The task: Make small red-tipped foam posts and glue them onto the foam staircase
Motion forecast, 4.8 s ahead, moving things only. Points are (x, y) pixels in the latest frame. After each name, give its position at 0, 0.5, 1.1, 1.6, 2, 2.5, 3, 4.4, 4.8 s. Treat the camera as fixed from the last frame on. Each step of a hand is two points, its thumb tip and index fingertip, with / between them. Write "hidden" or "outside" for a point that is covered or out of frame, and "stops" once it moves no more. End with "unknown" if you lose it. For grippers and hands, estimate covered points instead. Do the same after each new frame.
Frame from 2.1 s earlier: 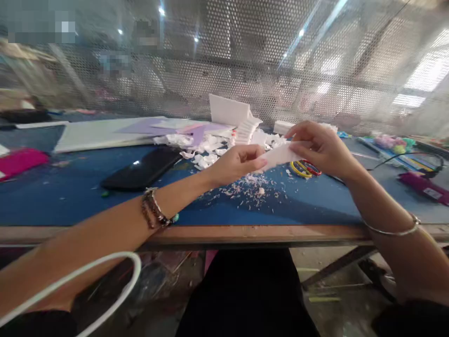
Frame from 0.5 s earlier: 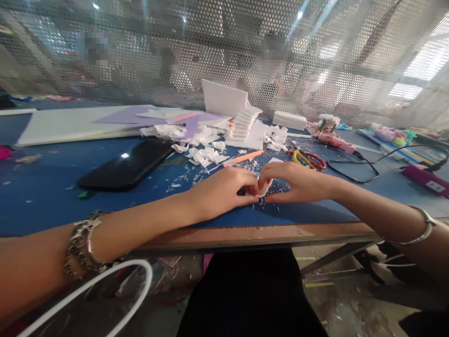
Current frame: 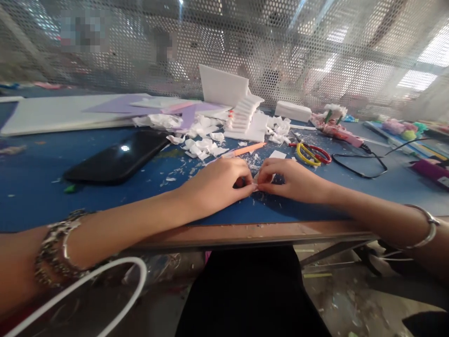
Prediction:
white paper strip: (274, 158) (275, 158) (267, 176) (275, 158) (275, 158) (274, 158) (274, 159) (268, 179) (271, 148)
left hand: (256, 186)/(248, 191) (251, 189)/(248, 191) (251, 189)/(250, 192) (251, 185)/(250, 188) (248, 184)/(251, 188) (248, 184)/(244, 186) (246, 188)/(251, 190) (255, 185)/(252, 187) (263, 150)/(260, 152)
right hand: (259, 187)/(259, 189) (258, 188)/(260, 190) (260, 193)/(256, 190) (258, 188)/(259, 191) (255, 186)/(259, 190) (257, 187)/(258, 188) (256, 189)/(257, 191) (258, 181)/(259, 185) (264, 150)/(261, 135)

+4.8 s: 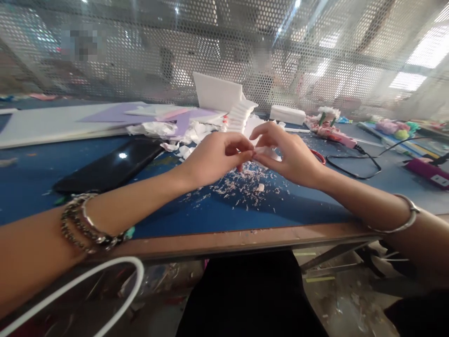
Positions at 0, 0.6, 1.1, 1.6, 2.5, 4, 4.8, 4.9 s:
white paper strip: (262, 153) (267, 151) (267, 157) (276, 161) (277, 168) (279, 175) (282, 171) (282, 171)
left hand: (255, 155)/(252, 157) (261, 147)/(260, 148) (259, 149)/(260, 151) (260, 148)/(259, 151) (257, 146)/(258, 151) (261, 151)/(260, 155) (261, 151)/(264, 151) (261, 150)/(261, 149)
right hand: (256, 155)/(252, 140) (263, 147)/(261, 137) (267, 152)/(259, 151) (268, 149)/(264, 150) (265, 150)/(256, 150) (263, 152)/(265, 152) (264, 149)/(266, 148) (265, 148)/(267, 148)

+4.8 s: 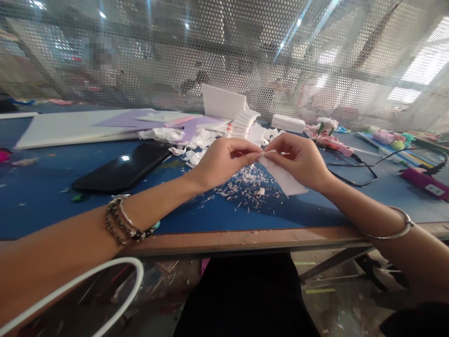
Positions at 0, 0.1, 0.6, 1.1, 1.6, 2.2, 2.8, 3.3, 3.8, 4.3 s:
white paper strip: (282, 176) (282, 176) (283, 176) (281, 176) (281, 173) (278, 174) (280, 174) (278, 173) (281, 176) (290, 186)
left hand: (263, 157)/(265, 158) (263, 157)/(263, 156) (263, 155)/(261, 156) (265, 151)/(263, 155) (266, 156)/(264, 156) (263, 148)/(265, 148) (265, 146)/(262, 148) (269, 152)/(269, 150) (268, 152)/(268, 154) (268, 154)/(266, 158)
right hand: (265, 156)/(267, 155) (266, 155)/(269, 155) (268, 155)/(273, 156) (267, 155)/(273, 157) (269, 154)/(273, 155) (271, 152)/(275, 152) (268, 146)/(272, 149) (269, 150)/(275, 153) (271, 158)/(264, 155) (274, 159)/(266, 155)

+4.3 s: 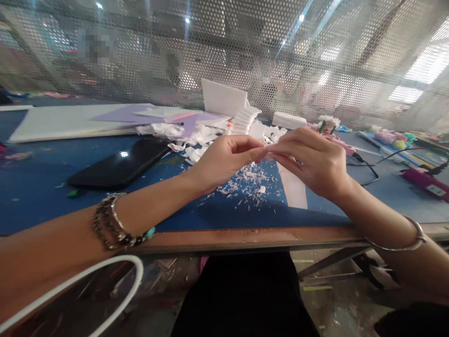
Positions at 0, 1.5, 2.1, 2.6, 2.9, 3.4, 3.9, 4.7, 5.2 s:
white paper strip: (292, 184) (288, 180) (289, 178) (287, 174) (288, 174) (277, 161) (270, 155) (275, 160) (270, 155)
left hand: (269, 152)/(268, 155) (274, 156)/(270, 155) (273, 159)/(280, 157) (272, 157)/(271, 152) (269, 153)/(270, 153) (268, 145)/(264, 155) (270, 148)/(266, 158) stops
right hand: (276, 156)/(268, 153) (274, 155)/(279, 156) (272, 156)/(283, 159) (275, 156)/(281, 156) (275, 151)/(286, 155) (280, 157)/(271, 161) (278, 161)/(268, 153) (277, 155)/(267, 153) (280, 157)/(274, 157)

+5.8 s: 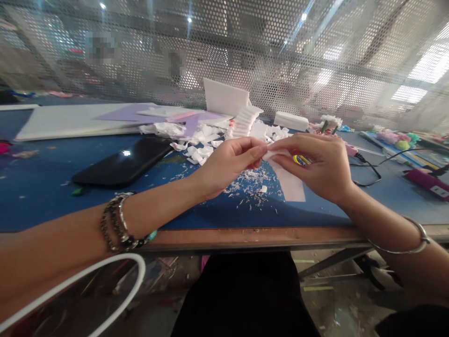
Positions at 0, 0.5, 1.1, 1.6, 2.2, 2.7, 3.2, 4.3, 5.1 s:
white paper strip: (289, 180) (275, 155) (291, 176) (287, 175) (288, 173) (286, 172) (285, 171) (273, 157) (278, 155)
left hand: (270, 147)/(267, 156) (272, 148)/(268, 160) (270, 150)/(265, 158) (271, 150)/(268, 151) (275, 155)/(276, 154) (270, 154)/(278, 152) (276, 155)/(280, 156) (272, 154)/(273, 162) (276, 157)/(279, 169)
right hand: (276, 155)/(271, 153) (283, 158)/(275, 158) (280, 150)/(279, 153) (279, 151)/(280, 155) (278, 151)/(283, 156) (276, 153)/(281, 156) (275, 155)/(287, 158) (285, 160)/(277, 158) (278, 153)/(285, 157)

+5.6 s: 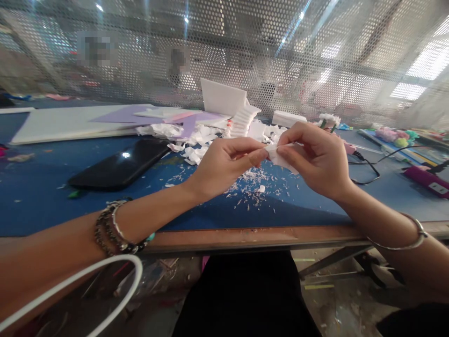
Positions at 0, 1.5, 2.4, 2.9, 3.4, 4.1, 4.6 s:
white paper strip: (278, 158) (282, 170) (273, 156) (272, 158) (273, 157) (278, 159) (282, 168)
left hand: (272, 153)/(272, 162) (269, 159)/(276, 169) (270, 151)/(263, 173) (270, 151)/(263, 173) (274, 155)/(265, 177) (269, 161)/(266, 178) (269, 164)/(266, 185)
right hand: (279, 148)/(278, 153) (271, 157)/(282, 159) (281, 161)/(270, 160) (279, 159)/(267, 157) (279, 157)/(278, 157) (274, 157)/(280, 159) (276, 161)/(279, 160)

